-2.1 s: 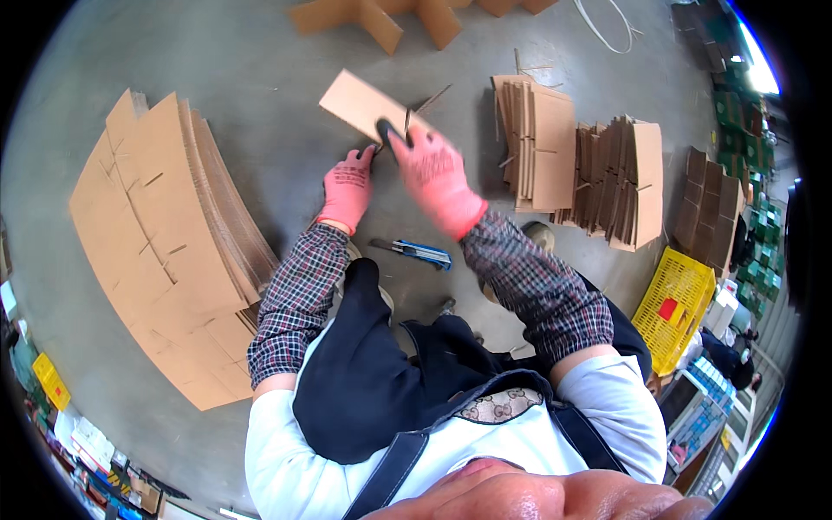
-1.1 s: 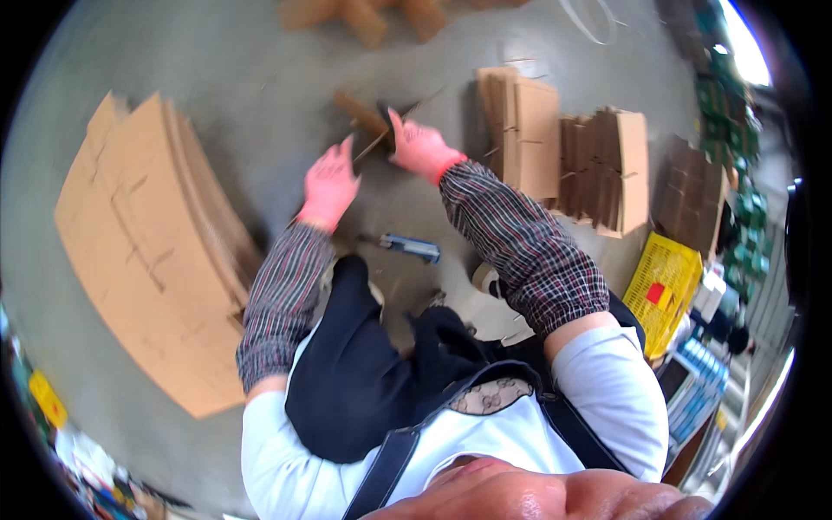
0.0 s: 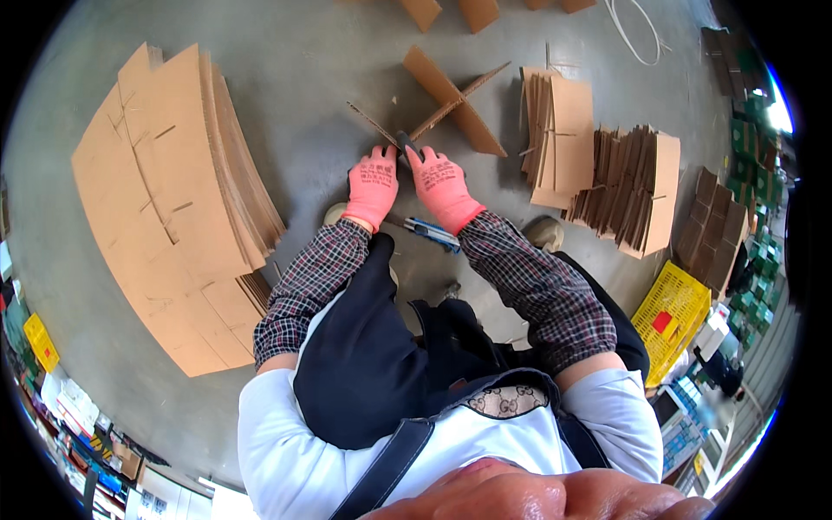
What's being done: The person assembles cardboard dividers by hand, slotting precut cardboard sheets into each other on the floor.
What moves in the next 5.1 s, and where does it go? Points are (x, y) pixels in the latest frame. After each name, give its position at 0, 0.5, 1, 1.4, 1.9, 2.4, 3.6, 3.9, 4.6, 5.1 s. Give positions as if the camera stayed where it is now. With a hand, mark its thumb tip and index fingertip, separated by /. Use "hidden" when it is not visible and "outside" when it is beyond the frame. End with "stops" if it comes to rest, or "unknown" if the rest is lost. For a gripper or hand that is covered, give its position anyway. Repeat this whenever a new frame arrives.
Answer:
long slotted cardboard strip: (435, 117) (444, 3) (460, 21) stops
short slotted cardboard piece: (455, 103) outside outside outside outside outside outside outside outside hidden
short slotted cardboard piece: (387, 135) (443, 13) (470, 19) stops
long slotted cardboard strip: (189, 156) (189, 156) (203, 166) (409, 101) (426, 124) (417, 120) (409, 140) (408, 129) outside (358, 22)
short slotted cardboard piece: (572, 134) (573, 132) (573, 131) (573, 137) (401, 130) (402, 110) (428, 116) (424, 108) outside outside
short slotted cardboard piece: hidden hidden hidden hidden (566, 137) (566, 137) (355, 161) (359, 144) (345, 17) (355, 14)
long slotted cardboard strip: hidden hidden hidden hidden (184, 174) (184, 174) (184, 174) (184, 174) (184, 174) (204, 171)
left hand: (388, 166)/(389, 156) (343, 189)/(315, 146) (189, 183)/(163, 189) (349, 161)/(339, 110) (390, 160)/(387, 144) (388, 158)/(393, 131) (375, 183)/(372, 170) (381, 188)/(367, 163) (355, 130)/(316, 73) (191, 211)/(174, 212)
right hand: (424, 174)/(410, 147) (465, 12)/outside (574, 155)/(609, 157) (579, 153)/(598, 143) (428, 202)/(402, 181) (425, 155)/(415, 126) (404, 216)/(389, 193) (398, 183)/(384, 162) (402, 12)/outside (427, 211)/(423, 187)

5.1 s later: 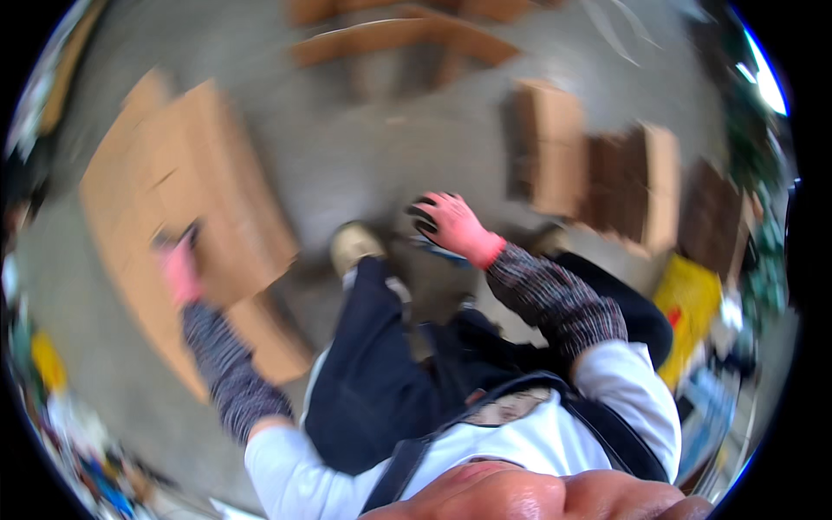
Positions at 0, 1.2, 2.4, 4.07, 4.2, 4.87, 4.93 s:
long slotted cardboard strip: (208, 195) (385, 170) (388, 153) (408, 4) (412, 2) hidden hidden
short slotted cardboard piece: (556, 146) (409, 124) (411, 138) outside outside hidden hidden
short slotted cardboard piece: hidden (561, 161) (581, 148) outside (464, 1) hidden hidden
long slotted cardboard strip: hidden (189, 201) (189, 201) (189, 201) (189, 201) (279, 139) (333, 146)
short slotted cardboard piece: hidden hidden hidden (549, 133) (549, 133) (549, 133) (552, 170)
left hand: (195, 233)/(178, 234) (374, 189)/(367, 175) (346, 209)/(337, 184) (330, 215)/(318, 197) (338, 212)/(329, 194) (298, 175)/(283, 151) (321, 182)/(313, 153)
right hand: (423, 232)/(418, 209) (442, 178)/(433, 149) (574, 162)/(586, 149) (419, 98)/(422, 50) (459, 69)/(456, 38) (515, 164)/(548, 154) (540, 163)/(576, 163)

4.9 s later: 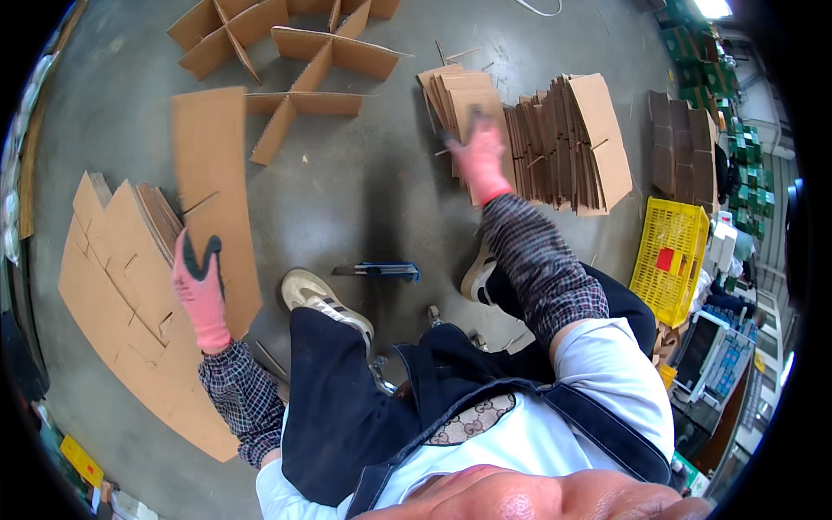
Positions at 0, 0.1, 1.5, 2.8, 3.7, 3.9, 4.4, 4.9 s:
long slotted cardboard strip: (214, 201) (266, 192) (325, 209) (338, 198) (346, 186) (220, 37) hidden hidden
short slotted cardboard piece: (478, 130) (490, 148) (310, 191) (325, 198) (303, 173) hidden hidden hidden
short slotted cardboard piece: hidden hidden (481, 138) (287, 253) (298, 227) outside hidden hidden
short slotted cardboard piece: hidden hidden hidden (465, 127) (465, 127) (476, 126) (494, 125) (404, 177)
left hand: (225, 241)/(206, 222) (250, 238)/(234, 214) (322, 226)/(317, 204) (324, 256)/(313, 240) (243, 319)/(226, 301) (285, 290)/(268, 274) (328, 292)/(320, 273) (155, 271)/(125, 293)
right hand: (451, 153)/(484, 131) (481, 142)/(521, 130) (339, 219)/(326, 190) (346, 293)/(321, 282) (366, 228)/(326, 205) (296, 17)/outside (501, 149)/(529, 139) (456, 194)/(462, 174)

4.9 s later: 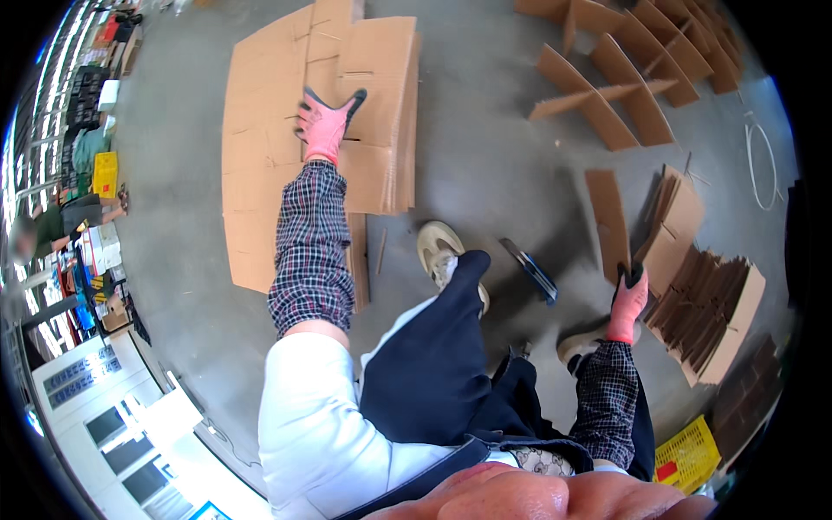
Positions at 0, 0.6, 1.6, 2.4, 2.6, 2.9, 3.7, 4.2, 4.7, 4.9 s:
long slotted cardboard strip: (370, 110) (325, 82) (508, 205) (513, 198) (512, 204) (512, 205) (524, 201) (550, 202) (550, 211) (560, 209)
short slotted cardboard piece: (608, 224) (598, 200) (537, 186) (544, 181) (540, 176) (536, 174) (558, 199) (596, 199) stops
short slotted cardboard piece: hidden hidden (672, 235) (672, 235) (672, 235) (672, 235) (677, 234) (708, 210) (537, 215) (537, 201)
long slotted cardboard strip: hidden hidden (368, 108) (491, 113) stops
left hand: (363, 102)/(315, 92) (327, 114)/(310, 102) (501, 221)/(517, 207) (500, 211)/(518, 192) (496, 216)/(516, 197) (495, 215)/(513, 194) (509, 223)/(524, 194) (534, 233)/(540, 199) (514, 233)/(522, 228) (520, 239)/(520, 225)
right hand: (625, 271)/(640, 261) (604, 236)/(611, 222) (536, 260)/(541, 225) (543, 223)/(560, 191) (545, 219)/(556, 185) (543, 221)/(554, 182) (655, 237)/(682, 250) (690, 239)/(708, 235) (526, 289)/(522, 264) (541, 261)/(539, 236)

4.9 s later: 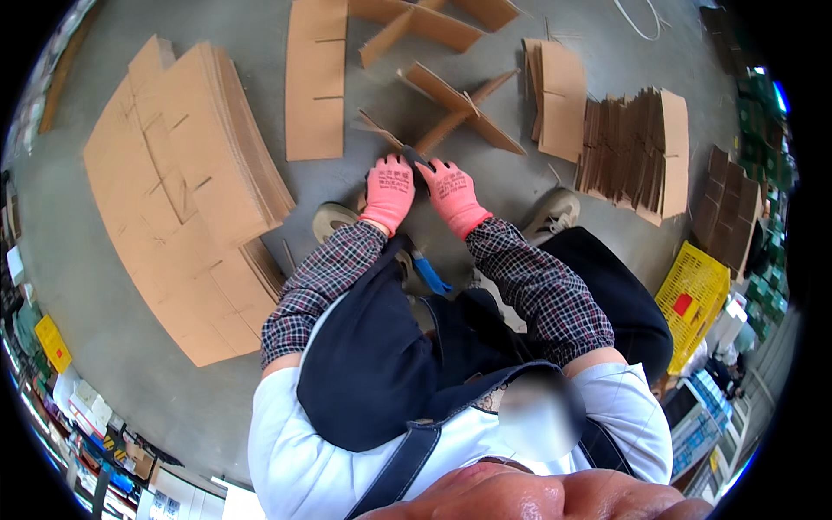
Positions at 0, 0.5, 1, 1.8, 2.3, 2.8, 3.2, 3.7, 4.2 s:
short slotted cardboard piece: (393, 139) outside hidden hidden hidden hidden hidden hidden hidden
long slotted cardboard strip: (316, 75) (320, 71) (356, 118) (393, 144) (387, 141) (392, 132) (389, 159) (405, 127) (422, 119)
short slotted cardboard piece: (563, 97) (563, 97) (563, 97) (557, 108) (440, 94) (382, 118) (415, 143) (427, 102) (435, 99)
short slotted cardboard piece: hidden hidden hidden hidden (573, 109) (573, 109) (569, 107) (567, 95) (363, 136)
left hand: (409, 180)/(402, 167) (328, 125)/(284, 113) (363, 197)/(367, 188) (380, 161)/(375, 138) (386, 149)/(382, 133) (383, 142)/(381, 135) (365, 189)/(356, 165) (373, 174)/(366, 153) (389, 166)/(382, 156)
right hand: (438, 190)/(423, 168) outside (410, 155)/(406, 129) (560, 121)/(589, 125) (471, 149)/(474, 122) (421, 165)/(404, 144) (558, 119)/(593, 116) (584, 106)/(591, 101) (416, 180)/(406, 152)

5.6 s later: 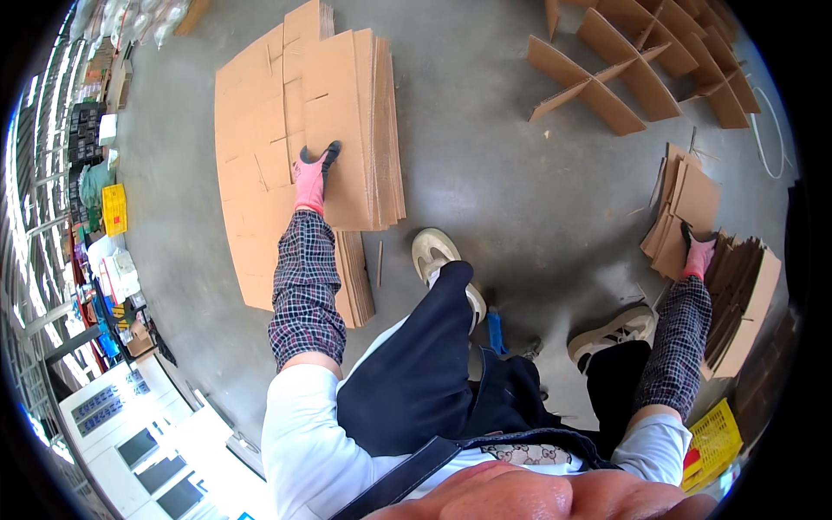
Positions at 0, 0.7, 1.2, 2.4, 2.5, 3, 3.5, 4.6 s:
long slotted cardboard strip: (335, 127) (535, 186) (534, 181) (542, 194) (542, 194) (547, 186) (555, 183) hidden
short slotted cardboard piece: (689, 218) (588, 166) (561, 152) (568, 182) (568, 182) (585, 162) (583, 165) hidden
short slotted cardboard piece: hidden (695, 231) (695, 231) (692, 225) (691, 227) (547, 170) (491, 196) (692, 61)
left hand: (336, 148)/(303, 148) (510, 205)/(524, 187) (511, 199)/(521, 178) (503, 225)/(505, 186) (488, 229)/(489, 191) (504, 222)/(513, 197) (505, 222)/(514, 207) (334, 141)/(312, 133)
right hand: (686, 226)/(709, 232) (593, 230)/(601, 202) (576, 196)/(571, 160) (681, 215)/(709, 217) (682, 232)/(713, 237) (575, 232)/(569, 201) (538, 253)/(529, 218) (708, 58)/(716, 23)

